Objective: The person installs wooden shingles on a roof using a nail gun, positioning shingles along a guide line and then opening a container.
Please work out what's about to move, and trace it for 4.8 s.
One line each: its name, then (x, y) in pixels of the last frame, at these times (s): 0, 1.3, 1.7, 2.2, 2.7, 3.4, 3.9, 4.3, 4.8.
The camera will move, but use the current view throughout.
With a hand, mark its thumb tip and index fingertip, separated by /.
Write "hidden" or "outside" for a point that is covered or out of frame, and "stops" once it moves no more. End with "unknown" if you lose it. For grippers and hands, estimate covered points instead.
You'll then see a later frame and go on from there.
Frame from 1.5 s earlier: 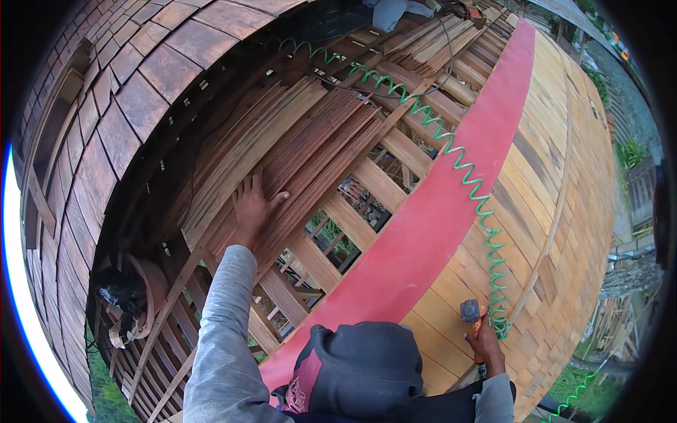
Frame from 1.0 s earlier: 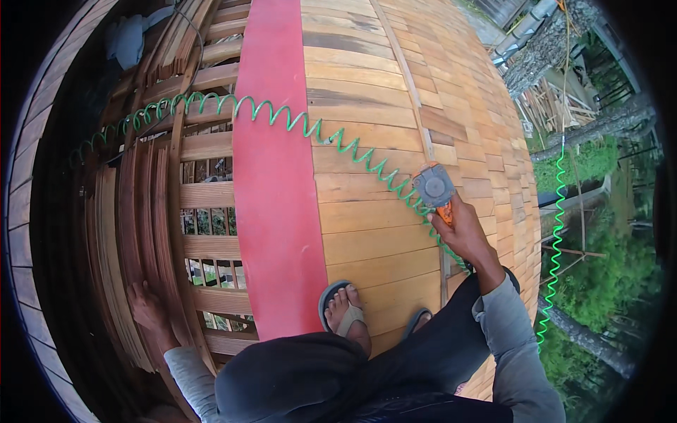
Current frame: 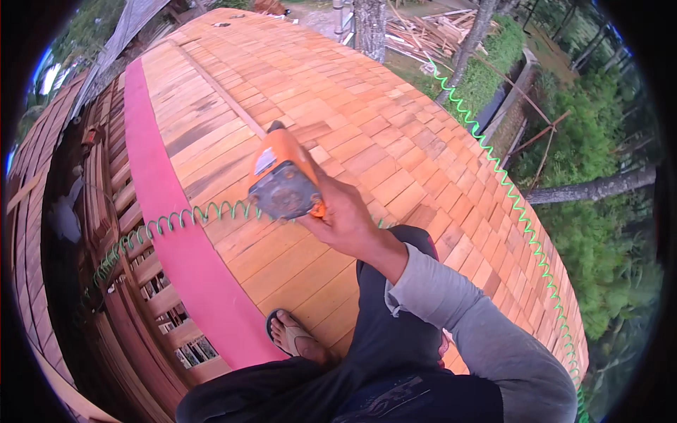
orange pneumatic nail gun: (286, 178) (437, 59) (335, 143) (299, 160) (302, 160) (307, 165) (297, 176) (303, 174) (308, 165)
green coiled air hose: (201, 214) (270, 195) (232, 184) (215, 195) (197, 205) (194, 206) (192, 208) (190, 208) (187, 206)
long orange-brown wooden shingle: hidden (242, 305) (257, 282) (257, 279) (251, 282) (251, 283) (251, 284) (248, 285) (211, 308)
right hand: (294, 212)/(301, 158) (461, 66)/(436, 35) (344, 172)/(330, 150) (308, 175)/(301, 165) (307, 177)/(306, 172) (314, 184)/(316, 179) (315, 192)/(297, 180) (322, 192)/(298, 167) (313, 186)/(316, 181)

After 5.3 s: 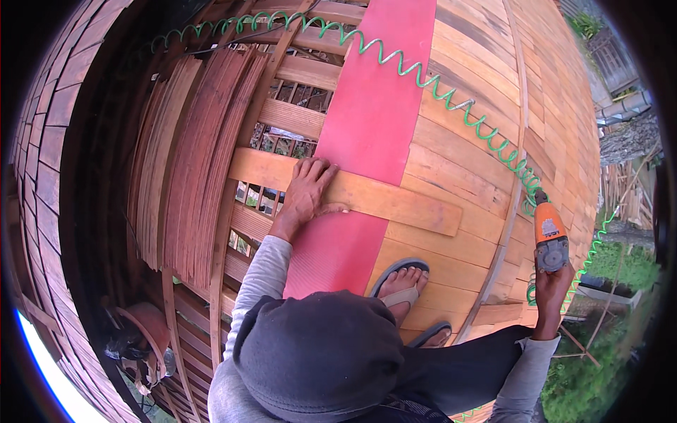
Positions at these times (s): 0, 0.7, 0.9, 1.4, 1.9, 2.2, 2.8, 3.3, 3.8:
orange pneumatic nail gun: (550, 236) (549, 230) (537, 225) (483, 228) (451, 225) (444, 221) (450, 233) (467, 232) (484, 208)
green coiled air hose: (444, 97) (488, 124) (482, 121) (481, 125) (510, 152) (505, 144) (478, 106) (460, 98) (480, 123)
long orange-brown wooden shingle: (344, 190) (361, 196) (358, 195) (359, 198) (348, 197) (344, 199) (347, 213) (344, 214) (377, 200)
left hand: (345, 210)/(335, 164) (337, 208)/(330, 163) (334, 207)/(328, 162) (333, 207)/(328, 165) (294, 205)/(286, 200) (298, 211)/(288, 203) (311, 211)/(293, 202) (299, 207)/(292, 205) (303, 190)/(293, 192)
right hand: (541, 264)/(545, 246) (535, 247)/(541, 240) (525, 245)/(528, 237) (476, 243)/(479, 230) (467, 249)/(467, 231) (470, 239)/(463, 225) (473, 243)/(465, 220) (484, 237)/(468, 213) (499, 222)/(486, 210)

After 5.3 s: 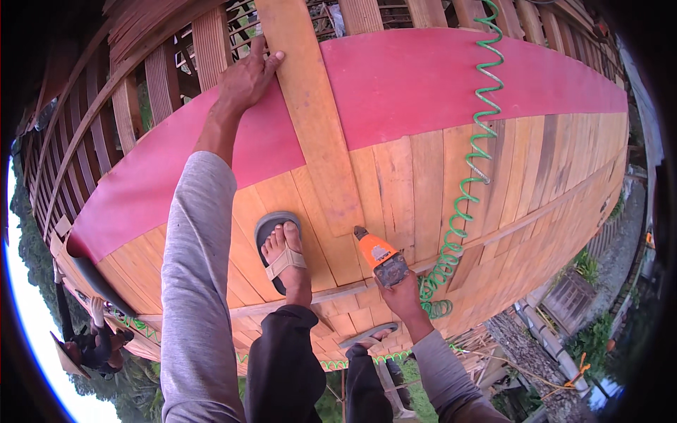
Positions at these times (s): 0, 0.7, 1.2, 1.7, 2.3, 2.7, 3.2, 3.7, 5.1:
orange pneumatic nail gun: (382, 259) (374, 259) (371, 262) (369, 262) (368, 263) (370, 264) (345, 270) (348, 272) (386, 59)
green coiled air hose: (476, 169) (476, 169) (476, 169) (476, 169) (476, 169) (476, 169) (476, 169) (476, 169) (484, 107)
long orange-brown wooden shingle: (312, 111) (312, 128) (324, 107) (306, 90) (319, 131) (318, 129) (322, 125) (323, 126) (289, 68)
left hand: (283, 47)/(267, 38) (293, 62)/(270, 17) (285, 43)/(263, 28) (283, 42)/(264, 51) (285, 38)/(277, 43) (286, 39)/(272, 40) (284, 36)/(270, 39) (281, 37)/(267, 37) (291, 50)/(267, 51)
right hand: (378, 276)/(384, 261) (378, 283)/(383, 243) (373, 282)/(383, 243) (371, 284)/(381, 245) (370, 281)/(380, 245) (368, 283)/(382, 246) (356, 291)/(361, 249) (359, 289)/(363, 249) (363, 88)/(371, 88)

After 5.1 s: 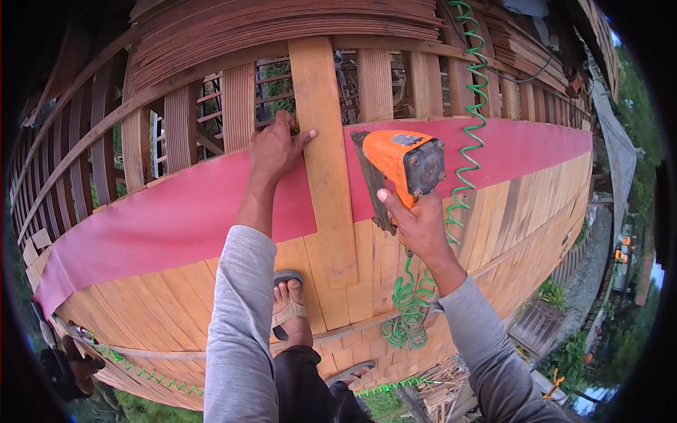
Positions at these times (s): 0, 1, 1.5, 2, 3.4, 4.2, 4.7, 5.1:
orange pneumatic nail gun: (402, 169) (365, 56) (324, 72) (405, 159) outside hidden outside outside
green coiled air hose: (462, 196) (454, 192) (443, 215) (438, 268) (515, 307) (505, 406) hidden hidden
long orange-brown wooden shingle: (326, 164) (331, 156) (332, 169) (324, 187) stops
left hand: (314, 132)/(290, 126) (320, 135)/(295, 126) (319, 138)/(293, 130) (307, 131)/(279, 123) (282, 422)/(270, 408) outside unknown
right hand: (384, 192)/(387, 190) (378, 78)/(369, 50) (344, 84)/(330, 51) (413, 184)/(407, 141) outside unknown

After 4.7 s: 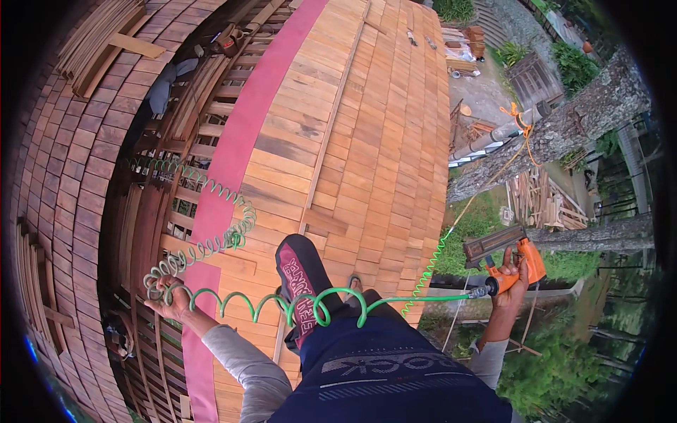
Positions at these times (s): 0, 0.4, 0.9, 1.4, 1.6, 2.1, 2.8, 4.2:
orange pneumatic nail gun: (513, 266) (448, 202) (418, 102) (397, 39) (387, 24) (380, 8) (377, 7) outside
green coiled air hose: (185, 264) (185, 294) (276, 237) (269, 148) (286, 149) (304, 120) (298, 120) (320, 39)
left hand: (144, 303)/(148, 282) (177, 323)/(181, 309) (268, 239)/(281, 237) (261, 154)/(272, 155) (275, 158)/(283, 160) (307, 123)/(314, 129) (306, 116)/(309, 123) (336, 27)/(334, 42)
right hand: (524, 257)/(519, 250) (457, 190)/(449, 188) (422, 91)/(419, 95) (397, 31)/(397, 35) (385, 17)/(384, 22) (374, 5)/(373, 9) (373, 2)/(373, 6) outside

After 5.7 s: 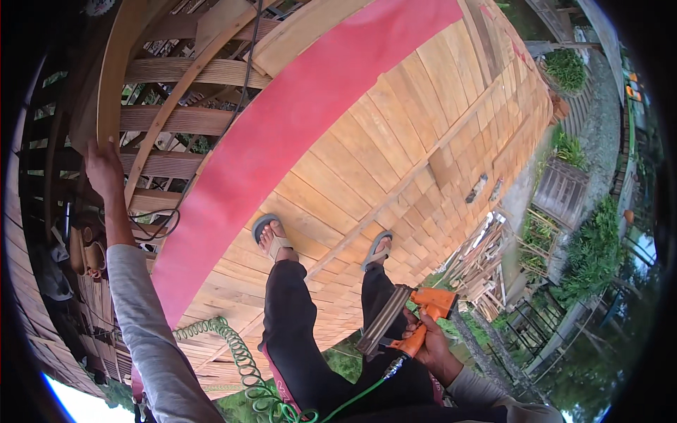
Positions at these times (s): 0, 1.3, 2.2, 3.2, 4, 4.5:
orange pneumatic nail gun: (418, 319) (440, 317) (435, 317) (409, 287) (374, 210) (373, 209)
green coiled air hose: (235, 344) (229, 325) (234, 325) (222, 324) (212, 323) (209, 320)
long pale wooden shingle: (114, 69) (341, 119) (313, 134) (305, 133) (307, 132) (290, 121)
left hand: (107, 136)/(99, 138) (344, 132)/(345, 123) (329, 154)/(325, 147) (302, 143)/(274, 124) (294, 108)/(254, 103) (275, 82)/(214, 100)
right hand: (425, 311)/(413, 308) (445, 312)/(436, 311) (440, 310)/(430, 313) (415, 282)/(408, 281) (369, 205)/(371, 202) (372, 206)/(374, 204)

